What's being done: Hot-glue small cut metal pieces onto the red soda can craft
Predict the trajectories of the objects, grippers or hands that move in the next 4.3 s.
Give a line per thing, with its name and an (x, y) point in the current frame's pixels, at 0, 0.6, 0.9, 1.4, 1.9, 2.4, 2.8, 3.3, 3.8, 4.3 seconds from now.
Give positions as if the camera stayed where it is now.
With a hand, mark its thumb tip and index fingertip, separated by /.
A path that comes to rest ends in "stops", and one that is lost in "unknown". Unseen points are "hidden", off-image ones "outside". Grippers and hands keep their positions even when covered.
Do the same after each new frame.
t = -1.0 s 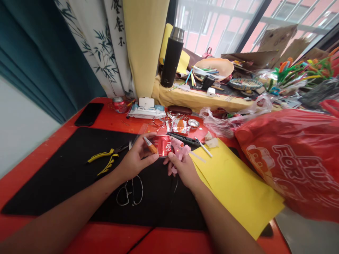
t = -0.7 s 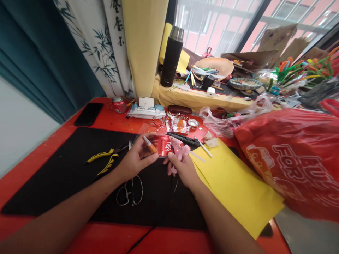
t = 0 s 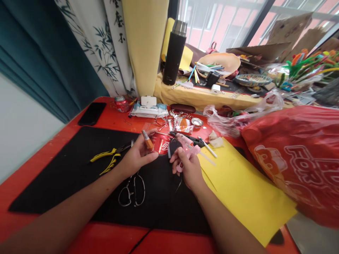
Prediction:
red soda can craft: (159, 145) (152, 139) (154, 139) (155, 139) stops
pink hot glue gun: (187, 147) (183, 150) (177, 155) (174, 155) (173, 155) (172, 155) stops
left hand: (160, 153)/(157, 131) (151, 146)/(151, 127) (152, 146)/(154, 129) (154, 149)/(155, 130) (155, 151)/(156, 131) stops
right hand: (177, 146)/(171, 155) (177, 151)/(170, 160) (171, 157)/(164, 167) (168, 157)/(160, 168) (165, 156)/(157, 148) (164, 156)/(157, 148) (162, 157)/(155, 147) stops

